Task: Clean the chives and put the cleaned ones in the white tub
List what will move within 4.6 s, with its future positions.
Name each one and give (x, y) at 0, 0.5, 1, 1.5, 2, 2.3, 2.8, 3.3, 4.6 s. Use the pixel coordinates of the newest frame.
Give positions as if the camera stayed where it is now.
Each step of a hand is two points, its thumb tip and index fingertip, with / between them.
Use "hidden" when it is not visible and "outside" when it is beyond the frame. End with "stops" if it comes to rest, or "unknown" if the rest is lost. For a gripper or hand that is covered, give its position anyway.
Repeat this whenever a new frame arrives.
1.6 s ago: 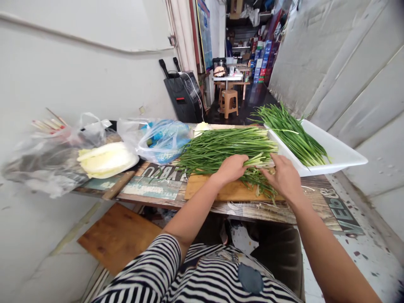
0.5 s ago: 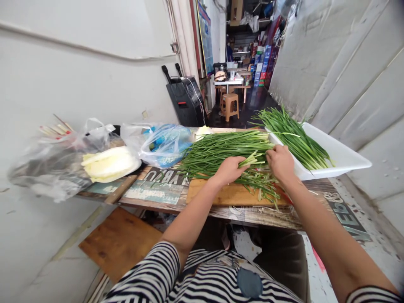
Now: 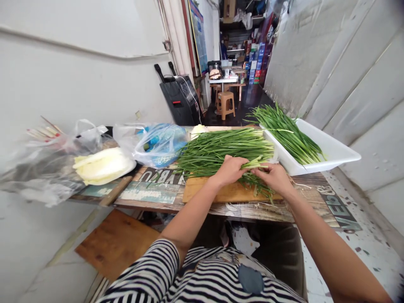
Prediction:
bunch of green chives: (236, 166) (234, 163) (235, 165) (232, 163) (232, 163) (232, 164) (230, 163) (229, 162) (228, 159)
left hand: (250, 166)/(248, 170) (248, 165)/(248, 166) (248, 166)/(246, 168) (244, 164)/(244, 164) (243, 164)/(245, 165) (245, 164)/(244, 168) (246, 164)/(242, 170) (245, 164)/(240, 169) (242, 157)/(243, 156)
right hand: (252, 171)/(251, 170) (253, 167)/(255, 171) (251, 164)/(251, 166) (262, 161)/(264, 167) (256, 163)/(258, 167) (253, 163)/(257, 169) (254, 165)/(256, 169) (264, 160)/(264, 164) (262, 154)/(262, 155)

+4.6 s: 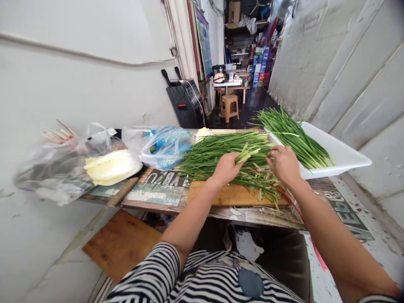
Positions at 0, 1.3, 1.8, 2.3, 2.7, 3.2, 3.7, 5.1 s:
left hand: (246, 160)/(247, 160) (253, 170)/(248, 173) (251, 170)/(248, 173) (250, 170)/(246, 172) (250, 168)/(246, 171) (250, 168)/(246, 172) (250, 169)/(247, 171) (249, 166)/(246, 170)
right hand: (267, 158)/(267, 159) (267, 170)/(267, 169) (256, 168)/(254, 168) (265, 157)/(264, 161) (264, 164)/(263, 170) (263, 164)/(265, 172) (262, 170)/(259, 168) (267, 170)/(265, 170)

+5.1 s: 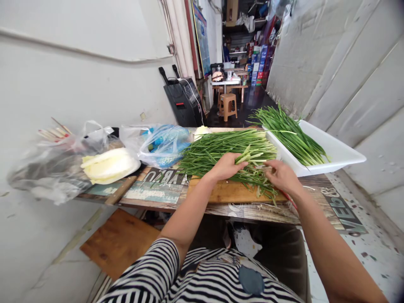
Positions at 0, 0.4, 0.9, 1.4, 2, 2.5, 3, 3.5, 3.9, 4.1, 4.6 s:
bunch of green chives: (232, 162) (230, 159) (235, 160) (238, 161) (236, 160) (236, 160) (237, 161) (237, 162) (233, 160) (229, 154) (232, 151)
left hand: (248, 163)/(244, 167) (247, 160)/(247, 159) (251, 159)/(252, 158) (253, 165)/(255, 159) (251, 165)/(251, 162) (250, 164)/(251, 162) (250, 164)/(251, 163) (251, 166)/(250, 165) (247, 166)/(247, 164) (245, 154)/(244, 154) (247, 150)/(246, 148)
right hand: (265, 167)/(263, 167) (267, 154)/(267, 157) (261, 169)/(260, 166) (258, 166)/(259, 165) (267, 167)/(269, 159) (264, 160)/(263, 161) (270, 166)/(268, 159) (266, 169)/(267, 158) (276, 162)/(273, 165) (263, 168)/(259, 163) unknown

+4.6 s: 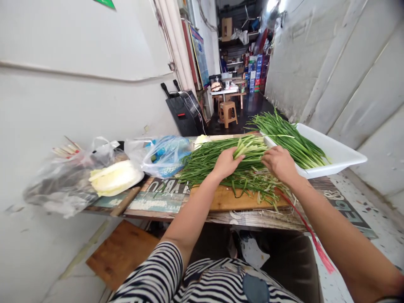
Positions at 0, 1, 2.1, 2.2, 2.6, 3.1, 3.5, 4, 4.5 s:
bunch of green chives: (230, 157) (236, 163) (235, 163) (235, 162) (232, 161) (168, 80) (253, 37) (296, 143) (300, 147)
left hand: (245, 155)/(243, 154) (249, 165)/(247, 164) (247, 165)/(244, 165) (246, 164)/(245, 165) (245, 160)/(246, 160) (144, 45)/(161, 53) (266, 32)/(264, 42) (313, 149)/(319, 151) (283, 139)/(287, 133)

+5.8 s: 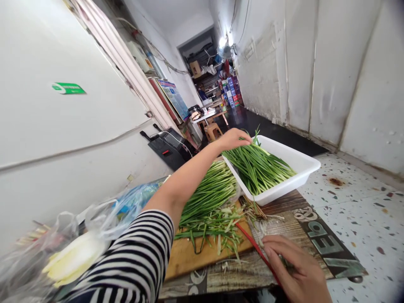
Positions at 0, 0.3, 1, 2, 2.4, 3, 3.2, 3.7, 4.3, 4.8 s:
small bunch of green chives: hidden hidden hidden (183, 221) (178, 221) (183, 221) (189, 221) (188, 218) (195, 218) (176, 210)
left hand: (247, 143)/(251, 142) (233, 158)/(236, 156) (184, 215)/(183, 196) (201, 206)/(207, 208) (196, 205)/(201, 210) (206, 207)/(207, 209) (209, 206)/(211, 208) (209, 206)/(210, 207) (218, 213)/(219, 214) (192, 196)/(194, 203)
right hand: (269, 252)/(263, 252) (263, 255)/(257, 252) (222, 191)/(226, 191) (217, 207)/(222, 198) (214, 207)/(221, 210) (211, 209)/(216, 208) (221, 204)/(226, 205) (233, 213)/(234, 207) (220, 214)/(222, 212) (228, 201)/(225, 196)

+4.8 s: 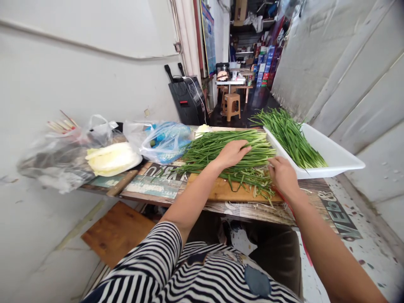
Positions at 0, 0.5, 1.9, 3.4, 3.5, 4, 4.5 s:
small bunch of green chives: (230, 155) (235, 159) (236, 162) (233, 157) (235, 157) (240, 159) (241, 160)
left hand: (252, 149)/(248, 155) (258, 156)/(254, 158) (256, 162)/(252, 163) (253, 152)/(250, 155) (254, 154)/(250, 155) (260, 165)/(254, 169) (261, 167)/(255, 170)
right hand: (270, 166)/(265, 162) (271, 164)/(270, 164) (270, 167)/(269, 162) (272, 164)/(269, 166) (270, 170)/(267, 171) (271, 162)/(271, 163) (264, 162)/(266, 164)

